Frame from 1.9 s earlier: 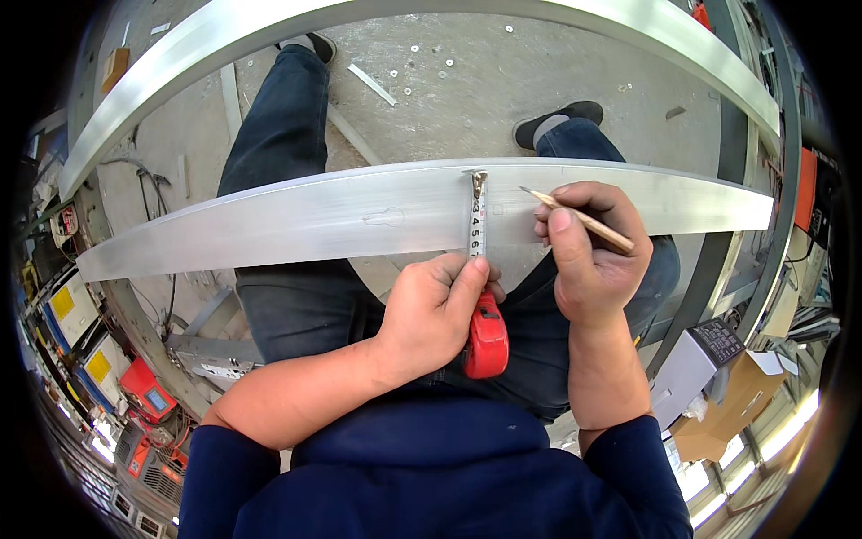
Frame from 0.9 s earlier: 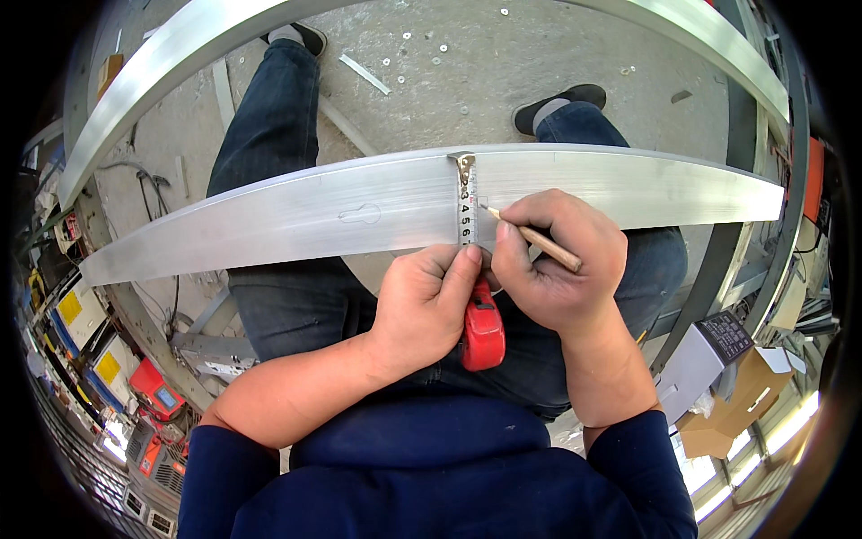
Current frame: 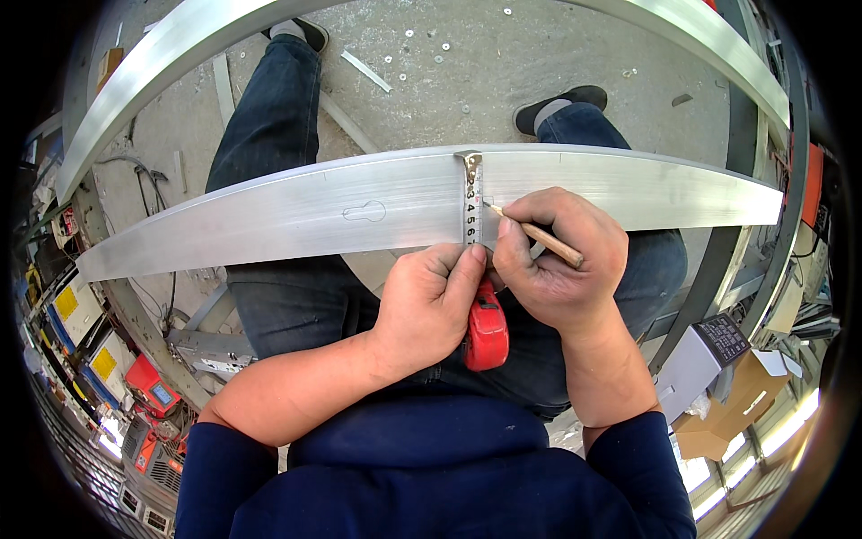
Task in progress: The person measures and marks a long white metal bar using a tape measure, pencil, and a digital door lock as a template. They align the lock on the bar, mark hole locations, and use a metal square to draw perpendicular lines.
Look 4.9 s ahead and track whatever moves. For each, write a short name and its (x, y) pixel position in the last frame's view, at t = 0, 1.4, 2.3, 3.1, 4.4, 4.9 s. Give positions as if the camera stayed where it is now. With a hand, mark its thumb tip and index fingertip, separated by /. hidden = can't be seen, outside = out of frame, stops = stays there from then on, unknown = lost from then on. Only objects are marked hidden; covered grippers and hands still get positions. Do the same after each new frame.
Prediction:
red tape measure: (486, 330) (481, 322) (214, 411) (187, 407) (125, 395) (125, 395)
wooden pencil: (535, 234) (599, 249) (721, 322) (691, 337) hidden hidden
left hand: (483, 250)/(492, 277) (482, 248)/(493, 272) (179, 319)/(210, 311) (183, 383)/(189, 372) (99, 294)/(102, 299) (81, 299)/(70, 294)
right hand: (511, 219)/(515, 215) (569, 224)/(579, 225) (722, 300)/(728, 279) (680, 314)/(694, 291) (524, 243)/(516, 187) unknown

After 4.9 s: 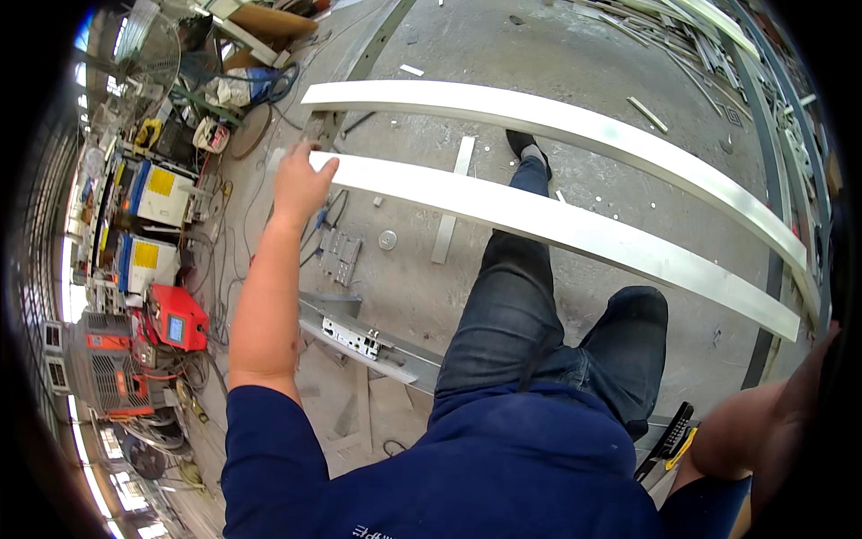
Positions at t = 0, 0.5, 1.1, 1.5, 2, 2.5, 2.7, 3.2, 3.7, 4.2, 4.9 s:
wooden pencil: hidden hidden hidden hidden hidden hidden (734, 321) (677, 301) (658, 315) (673, 284) (694, 267)
short aluminum straightedge strip: (361, 354) (361, 354) (361, 354) (361, 354) (361, 354) (361, 354) (361, 354) (361, 354) (427, 372) (622, 271) (643, 252)
left hand: (333, 160)/(316, 147) (377, 109)/(362, 88) unknown

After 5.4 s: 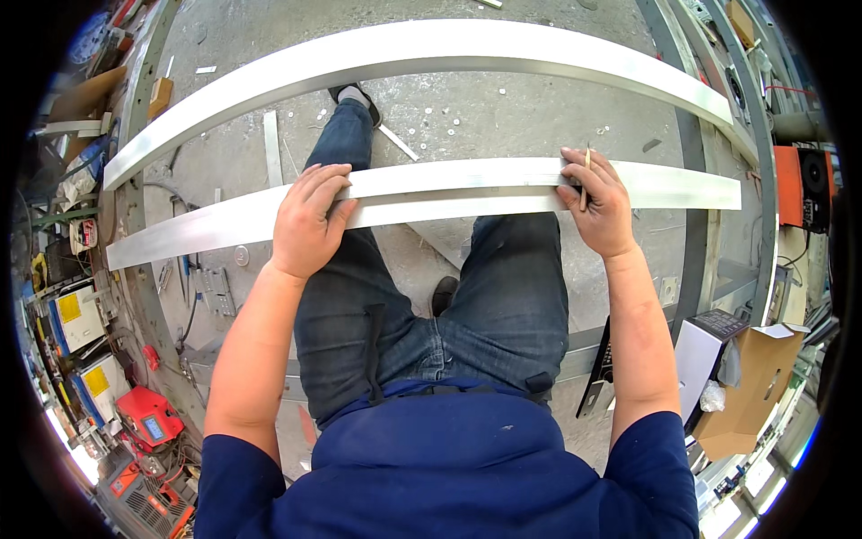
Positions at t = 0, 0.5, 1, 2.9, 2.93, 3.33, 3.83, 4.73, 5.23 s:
left hand: (349, 198)/(346, 183) (349, 201)/(346, 185) (351, 200)/(345, 183) (408, 183)/(398, 172) (408, 183)/(398, 172) (408, 185)/(398, 172) (412, 185)/(388, 171) (409, 184)/(405, 120) (403, 185)/(404, 120)
right hand: (561, 187)/(568, 172) (563, 187)/(568, 171) (564, 186)/(568, 170) (565, 184)/(570, 168) (565, 184)/(570, 169) (564, 185)/(568, 169) (572, 186)/(577, 159) (364, 239)/(362, 226) (375, 228)/(376, 218)

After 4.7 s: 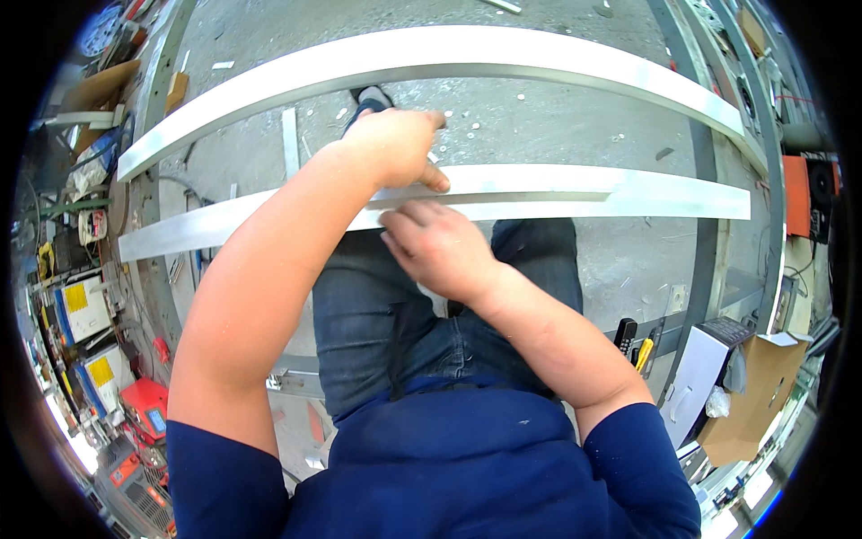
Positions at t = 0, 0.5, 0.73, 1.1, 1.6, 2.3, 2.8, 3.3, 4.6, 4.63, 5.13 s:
wooden pencil: hidden hidden (554, 215) (678, 220) (623, 244) (652, 253) (669, 258) (669, 223) hidden hidden hidden
short aluminum straightedge strip: (488, 190) (495, 185) (495, 189) (495, 187) (484, 189) (488, 185) (490, 185) (200, 271) (185, 381) (183, 378) (190, 367)
left hand: (436, 187)/(433, 124) (431, 188)/(432, 123) (430, 186)/(431, 122) (431, 188)/(429, 124) (441, 182)/(416, 144) (442, 180)/(414, 145) (445, 182)/(425, 156) (229, 250)/(231, 245) (199, 374)/(208, 375) (198, 370)/(208, 372) (209, 355)/(215, 366)
right hand: (393, 238)/(392, 226) (403, 228)/(404, 219) (540, 210)/(540, 198) (670, 214)/(667, 207) (608, 244)/(608, 231) (398, 223)/(388, 211) (662, 261)/(662, 246) (664, 231)/(662, 208) (641, 190)/(632, 163) (643, 192)/(634, 165) (639, 208)/(633, 181)

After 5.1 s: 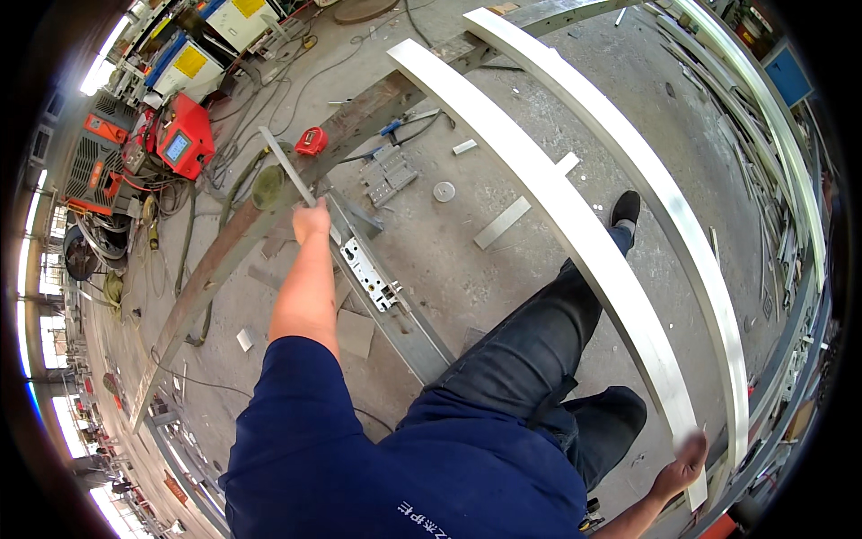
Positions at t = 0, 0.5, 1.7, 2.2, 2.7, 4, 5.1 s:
wooden pencil: hidden hidden hidden hidden hidden (681, 430) (692, 466)
black digital door lock: (589, 522) (589, 522) (589, 522) (589, 522) (598, 517) (678, 380) (667, 380)
left hand: (322, 195)/(307, 206) (372, 171)/(358, 178) unknown
right hand: (695, 443)/(703, 430) (688, 456)/(687, 447) (572, 520)/(570, 525) (564, 516)/(561, 526) (595, 512)/(594, 517) (689, 413)/(683, 404) (709, 473)/(697, 456)

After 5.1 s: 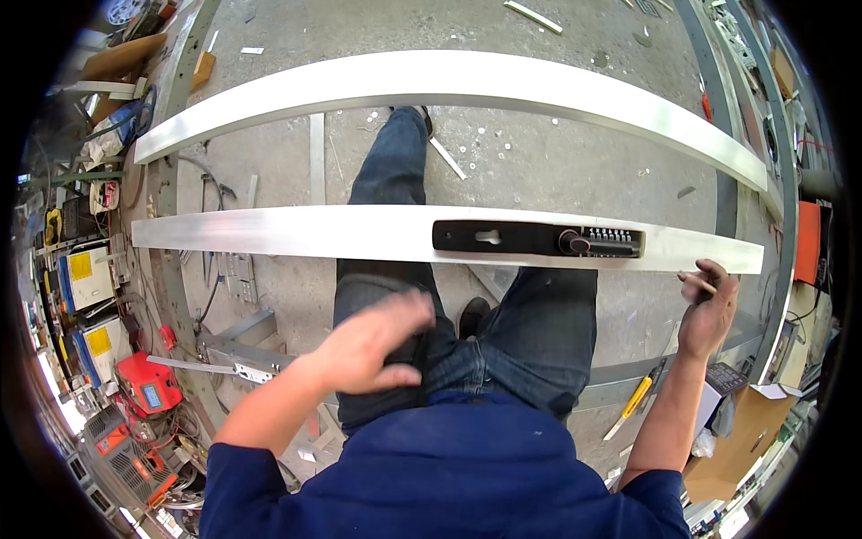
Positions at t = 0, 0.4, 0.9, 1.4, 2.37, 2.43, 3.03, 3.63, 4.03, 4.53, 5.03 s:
wooden pencil: (699, 283) (666, 241) (652, 241) (654, 238) (657, 224) (662, 229) (637, 221) (629, 227) (632, 229) (649, 230) (665, 231)
left hand: (418, 382)/(429, 312) (427, 252)/(426, 204) (433, 265)/(439, 221) (436, 262)/(443, 221) (429, 264)/(441, 221) (430, 263)/(441, 220) (415, 258)/(414, 219) (409, 259)/(400, 220) (412, 260)/(404, 220) (422, 261)/(425, 221) (439, 264)/(444, 223)
right hand: (731, 278)/(699, 260) (632, 259)/(652, 219) (623, 271)/(635, 233) (624, 274)/(635, 238) (625, 277)/(636, 236) (623, 277)/(635, 236) (610, 274)/(624, 233) (607, 275)/(622, 237) (607, 275)/(623, 237) (615, 275)/(628, 235) (636, 272)/(642, 238)

